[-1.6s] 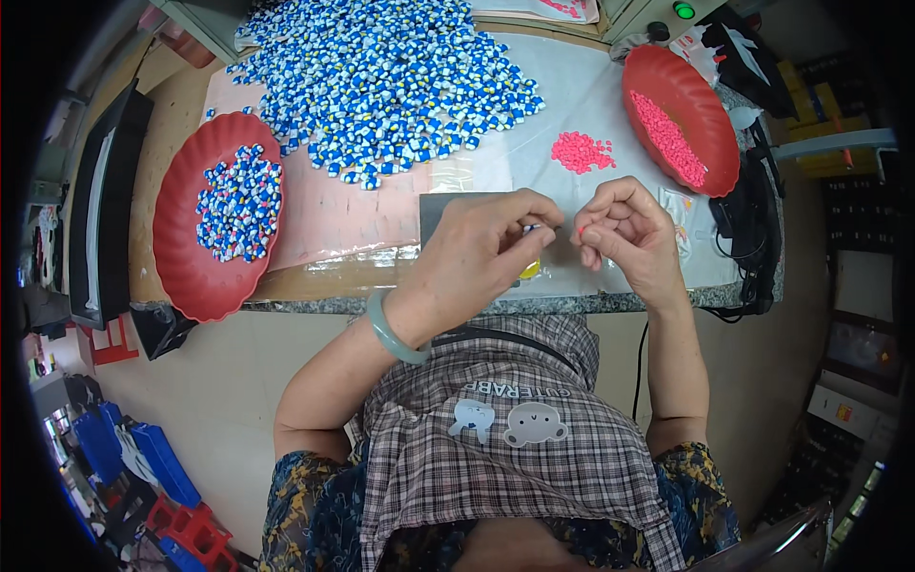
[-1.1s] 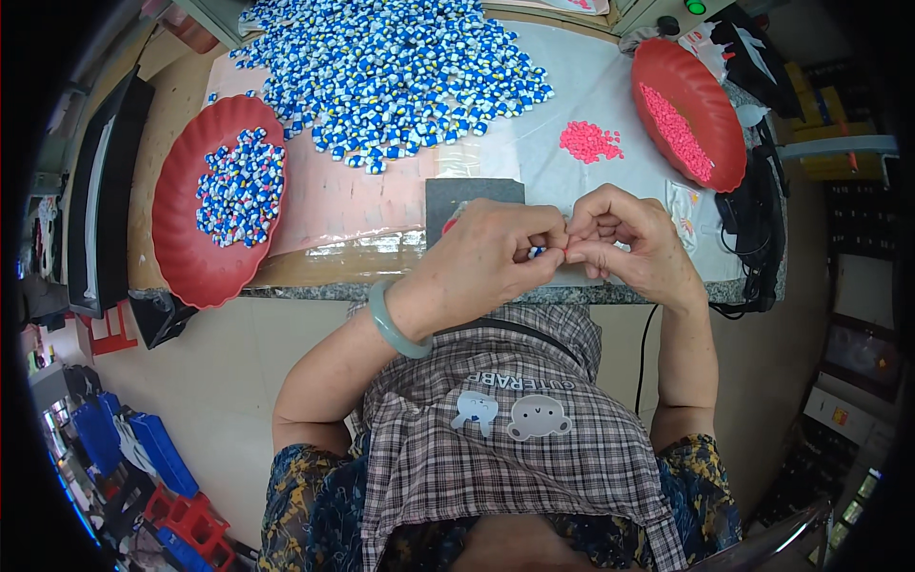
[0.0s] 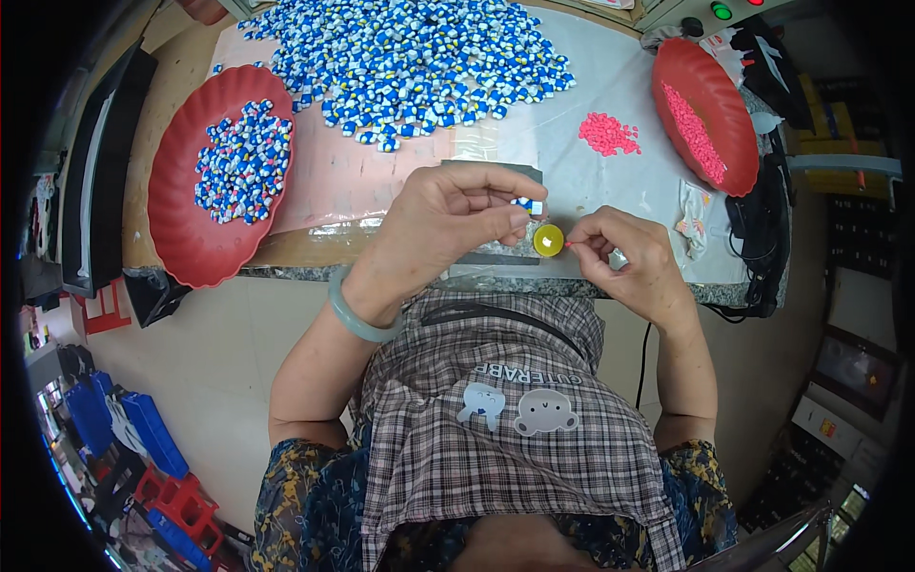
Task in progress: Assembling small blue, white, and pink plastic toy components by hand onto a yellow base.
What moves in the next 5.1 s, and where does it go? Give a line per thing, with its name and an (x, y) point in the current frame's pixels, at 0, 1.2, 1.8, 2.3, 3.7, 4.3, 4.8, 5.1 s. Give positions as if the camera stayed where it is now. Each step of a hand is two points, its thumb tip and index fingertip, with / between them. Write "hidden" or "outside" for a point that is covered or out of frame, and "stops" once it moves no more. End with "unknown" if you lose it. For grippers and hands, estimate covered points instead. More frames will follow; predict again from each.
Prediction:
blue and white toy figure: (529, 206) (542, 223) (545, 241) hidden hidden hidden hidden hidden
small pink plastic piece: (568, 243) (560, 225) hidden hidden hidden hidden hidden hidden
left hand: (523, 213)/(537, 192) (533, 235)/(543, 205) (535, 239)/(549, 225) (231, 144)/(231, 124) (562, 111)/(569, 105) (555, 230)/(558, 221) (560, 245)/(562, 235) (557, 252)/(565, 238)
right hand: (578, 245)/(582, 238) (567, 230)/(569, 218) (553, 238)/(566, 220) (648, 161)/(652, 155) (603, 200)/(602, 191) (571, 235)/(580, 217) (571, 236)/(577, 228) (583, 229)/(586, 227)

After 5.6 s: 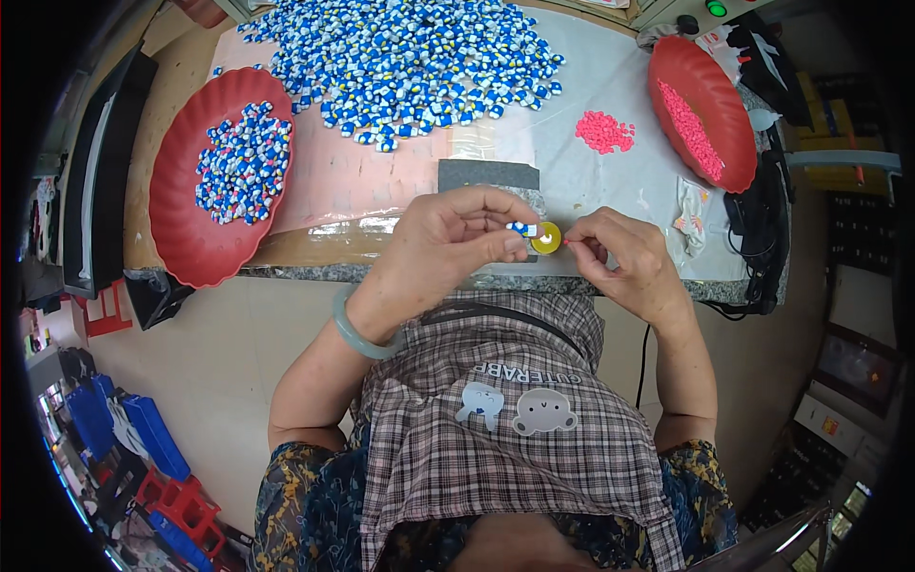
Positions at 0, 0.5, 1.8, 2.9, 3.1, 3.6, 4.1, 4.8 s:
blue and white toy figure: (523, 229) (521, 232) (547, 227) hidden hidden hidden hidden hidden
left hand: (517, 240)/(533, 214) (512, 240)/(524, 218) (536, 235)/(542, 217) (442, 105)/(455, 84) (518, 96)/(532, 88) (545, 103)/(546, 101) (547, 92)/(551, 88) (579, 232)/(578, 226)
right hand: (578, 245)/(579, 236) (575, 243)/(574, 235) (566, 229)/(566, 221) (639, 135)/(634, 125) (639, 142)/(641, 136) (637, 171)/(635, 160) (635, 173)/(639, 168) (602, 224)/(604, 216)

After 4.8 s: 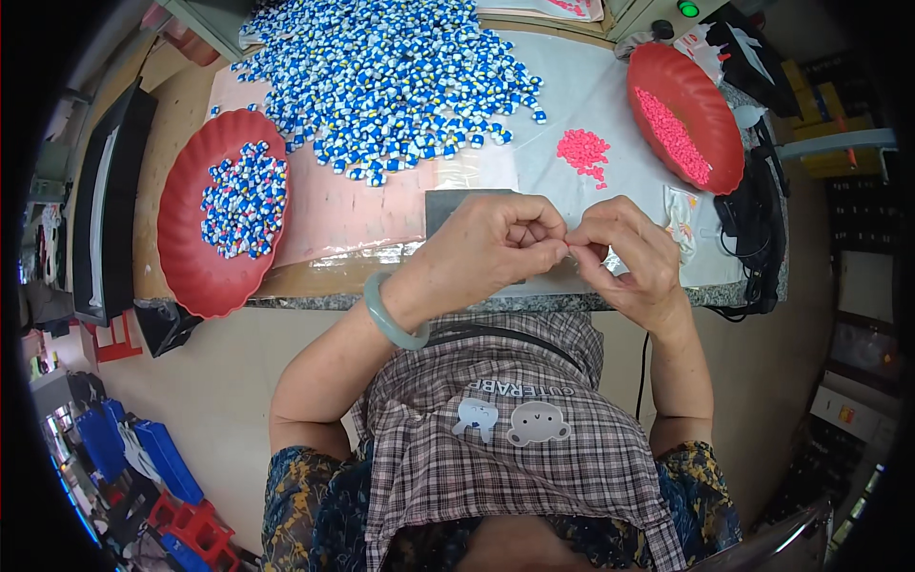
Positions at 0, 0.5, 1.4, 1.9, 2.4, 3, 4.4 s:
blue and white toy figure: hidden hidden (507, 258) (527, 257) (521, 260) (527, 258) hidden
left hand: (561, 252)/(560, 246) (555, 259)/(552, 263) (498, 264)/(510, 240) (510, 266)/(523, 243) (511, 250)/(524, 240) (525, 274)/(527, 245) (331, 152)/(330, 125)
right hand: (584, 242)/(583, 235) (569, 253)/(572, 247) (563, 262)/(558, 254) (557, 259)/(558, 252) (572, 256)/(572, 247) (550, 263)/(551, 254) (605, 191)/(607, 184)

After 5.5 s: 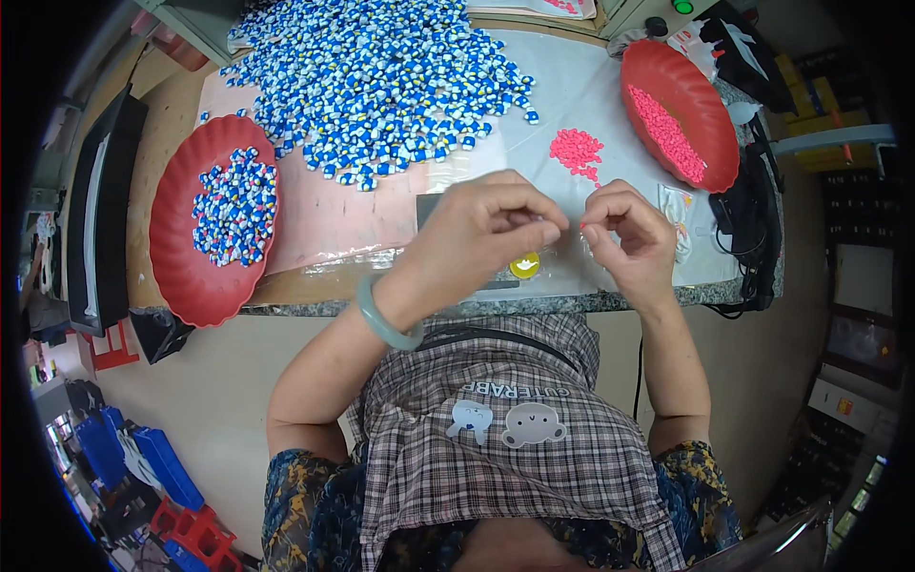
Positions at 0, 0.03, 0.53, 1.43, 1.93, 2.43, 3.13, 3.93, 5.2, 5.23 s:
blue and white toy figure: hidden hidden hidden (488, 250) (491, 265) (507, 265) (524, 272) (524, 265) (524, 275) (522, 273)
small pink plastic piece: (579, 233) (579, 233) (555, 260) (546, 263) (548, 260) (550, 258) (561, 257) (538, 264) (534, 277) (532, 276)
left hand: (548, 221)/(552, 214) (553, 232)/(557, 225) (547, 263)/(549, 261) (478, 257)/(494, 233) (486, 276)/(503, 250) (499, 272)/(515, 250) (513, 272)/(530, 256) stops
right hand: (583, 228)/(585, 218) (580, 233)/(583, 223) (560, 268)/(562, 254) (555, 265)/(556, 257) (558, 264)/(556, 258) (561, 257)/(562, 251) (564, 257)/(565, 249) (543, 269)/(545, 261) (564, 260)/(572, 249) (566, 259)/(572, 249)

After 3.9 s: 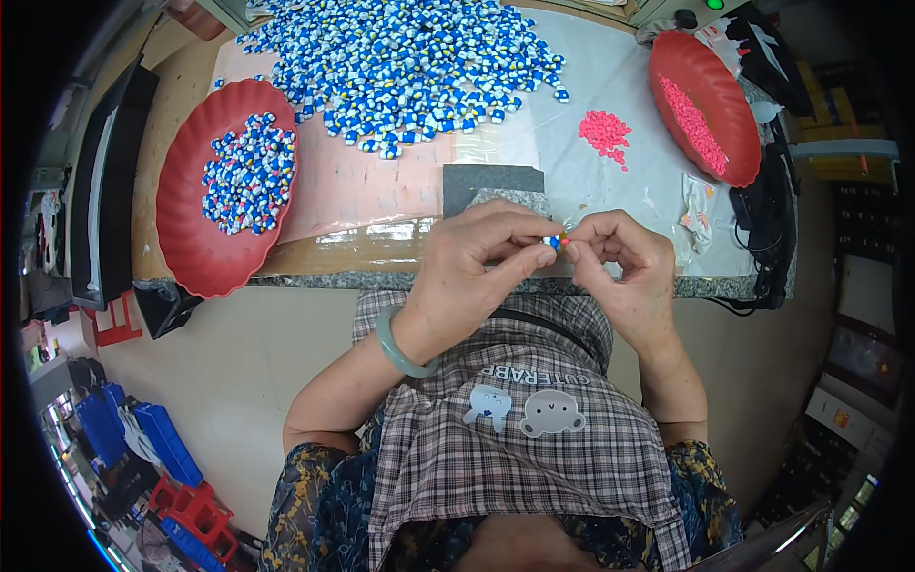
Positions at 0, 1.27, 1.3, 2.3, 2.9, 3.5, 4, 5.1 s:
blue and white toy figure: (550, 242) (551, 251) (550, 250) (497, 225) hidden hidden hidden hidden
small pink plastic piece: (565, 242) (561, 254) (560, 253) (507, 229) hidden hidden hidden hidden
left hand: (542, 254)/(554, 229) (540, 256)/(556, 237) (539, 256)/(556, 235) (475, 225)/(487, 206) (394, 124)/(405, 104) (496, 114)/(506, 105) (514, 141)/(530, 142) (544, 195)/(551, 186)
right hand: (570, 247)/(572, 239) (590, 240)/(598, 229) (592, 239)/(599, 229) (592, 226)/(599, 209) (634, 175)/(637, 169) (640, 194)/(642, 186) (628, 194)/(632, 190) (605, 182)/(609, 177)

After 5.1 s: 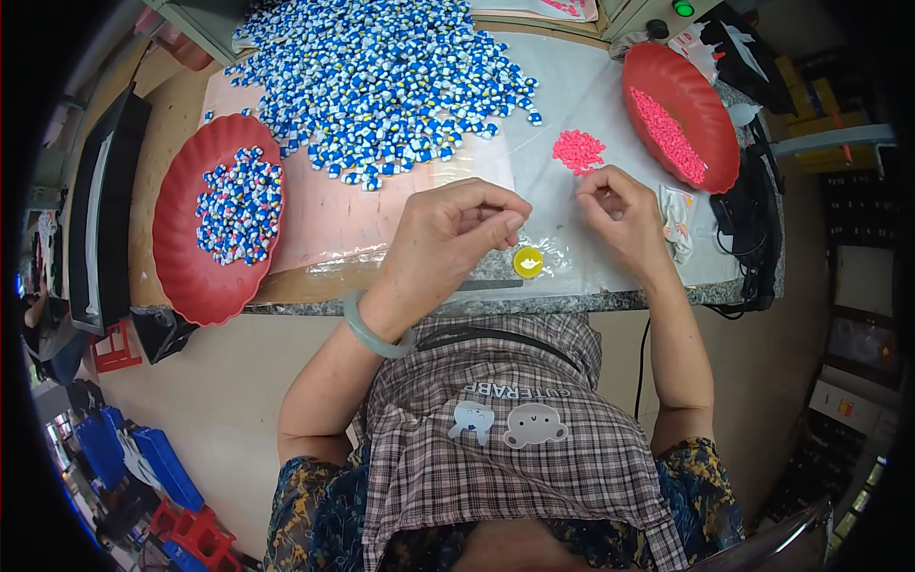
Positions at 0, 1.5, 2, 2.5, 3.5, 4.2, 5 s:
blue and white toy figure: hidden (534, 264) (504, 248) (510, 253) (528, 265) (415, 213) hidden
small pink plastic piece: hidden (562, 252) (547, 262) hidden hidden (425, 210) hidden
left hand: (517, 220)/(524, 210) (531, 247)/(540, 241) (493, 252)/(504, 229) (498, 258)/(507, 234) (515, 268)/(521, 256) (392, 221)/(396, 204) (477, 135)/(488, 125)
right hand: (581, 200)/(585, 195) (565, 250)/(572, 242) (557, 263)/(558, 256) (559, 261)/(558, 254) (538, 263)/(547, 254) (584, 213)/(587, 205) (605, 186)/(609, 181)

